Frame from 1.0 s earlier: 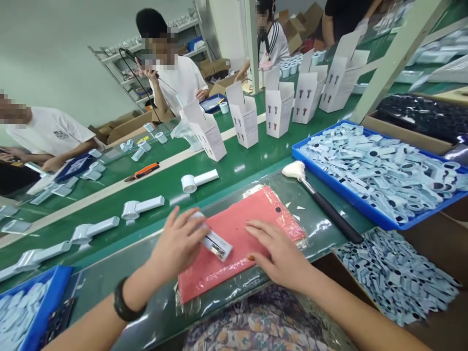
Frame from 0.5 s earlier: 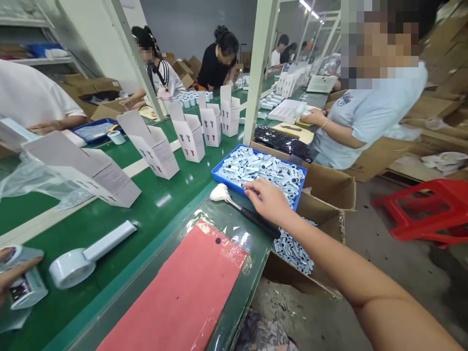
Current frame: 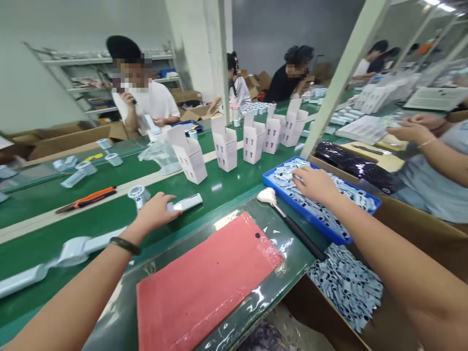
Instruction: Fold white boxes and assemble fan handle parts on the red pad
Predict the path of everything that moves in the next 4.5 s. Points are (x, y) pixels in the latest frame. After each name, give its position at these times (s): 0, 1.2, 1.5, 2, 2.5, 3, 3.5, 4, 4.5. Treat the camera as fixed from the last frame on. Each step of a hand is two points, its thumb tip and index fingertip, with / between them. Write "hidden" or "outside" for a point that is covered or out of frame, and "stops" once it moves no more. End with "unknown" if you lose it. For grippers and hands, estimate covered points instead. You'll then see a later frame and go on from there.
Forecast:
light blue fan body: (179, 205) (201, 299) (209, 320) (210, 317) (184, 212) (166, 194) stops
light blue fan body: (88, 247) (88, 247) (88, 247) (88, 247) (88, 247) (88, 247) (118, 235) (163, 321) (155, 323)
light blue handle cover with black button: (298, 178) (216, 290) (220, 307) (218, 309) hidden hidden hidden hidden hidden
light blue handle cover with black button: hidden hidden hidden hidden hidden hidden (289, 180) (207, 275) (187, 291)
left hand: (181, 213)/(177, 203) (205, 295)/(212, 294) (209, 328)/(216, 311) (209, 324)/(217, 309) (180, 212)/(189, 212) (154, 198)/(157, 193) (125, 240)/(129, 228) (185, 295)/(189, 279) (187, 291)/(193, 288)
right hand: (293, 181)/(288, 178) (218, 288)/(213, 282) (222, 323)/(210, 298) (220, 321)/(210, 296) (251, 259)/(243, 237) (286, 176)/(286, 175) (281, 182)/(279, 180) (215, 276)/(209, 275) (196, 286)/(195, 286)

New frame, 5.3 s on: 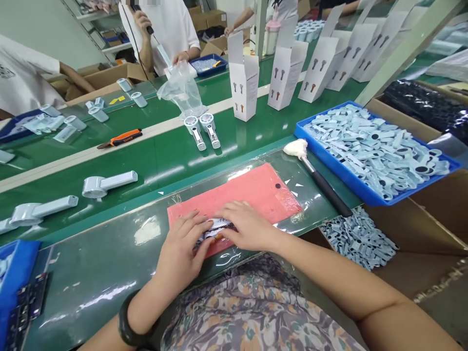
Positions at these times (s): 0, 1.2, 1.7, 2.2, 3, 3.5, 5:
light blue fan body: (209, 232) (170, 141) stops
light blue fan body: (108, 182) hidden hidden hidden (208, 213) (213, 226) (150, 153)
light blue handle cover with black button: hidden hidden (309, 115) (260, 195) (217, 208) (221, 219) hidden
right hand: (218, 232)/(212, 221) (319, 120)/(314, 118) (307, 123)/(301, 116) (263, 198)/(257, 196) (222, 209)/(214, 205) (224, 232)/(216, 216) (313, 128)/(318, 127)

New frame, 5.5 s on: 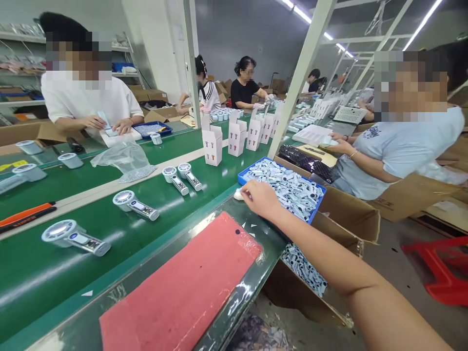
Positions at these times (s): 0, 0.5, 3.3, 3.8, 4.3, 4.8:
light blue handle cover with black button: (241, 192) (227, 247) hidden hidden hidden hidden
light blue handle cover with black button: hidden hidden hidden (228, 206) (229, 248) (173, 293)
right hand: (243, 195)/(242, 195) (238, 242)/(231, 245) (261, 169)/(267, 166) (223, 213)/(226, 209) (232, 254)/(226, 251) (182, 293)/(177, 290)

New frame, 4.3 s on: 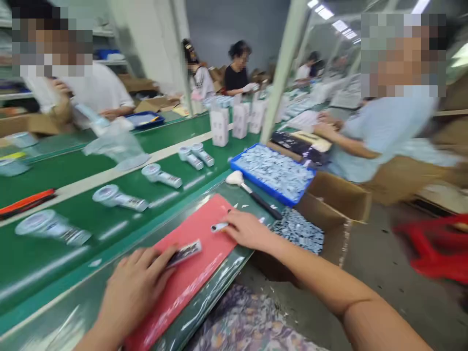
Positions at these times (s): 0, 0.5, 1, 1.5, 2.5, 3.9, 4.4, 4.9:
light blue fan body: hidden (154, 276) (171, 283) (172, 288) (169, 280) hidden hidden (39, 230)
light blue handle cover with black button: (219, 227) (166, 264) (178, 272) (178, 279) (176, 278) hidden hidden hidden
light blue handle cover with black button: hidden hidden hidden hidden hidden hidden (218, 184) (210, 227)
right hand: (222, 232)/(216, 230) (174, 264)/(170, 262) (182, 284)/(168, 268) (183, 286)/(171, 273) (185, 271)/(174, 257) (244, 167)/(249, 163) (223, 189)/(219, 185) (211, 236)/(209, 224)

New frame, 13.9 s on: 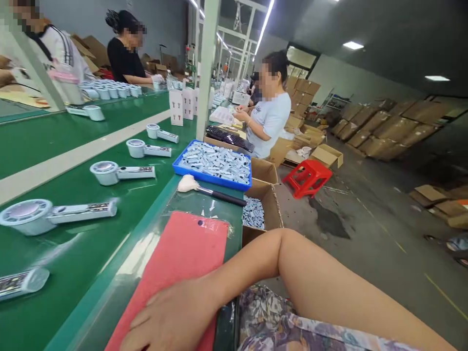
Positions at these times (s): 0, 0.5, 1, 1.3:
light blue handle cover with black button: hidden hidden (184, 267) outside

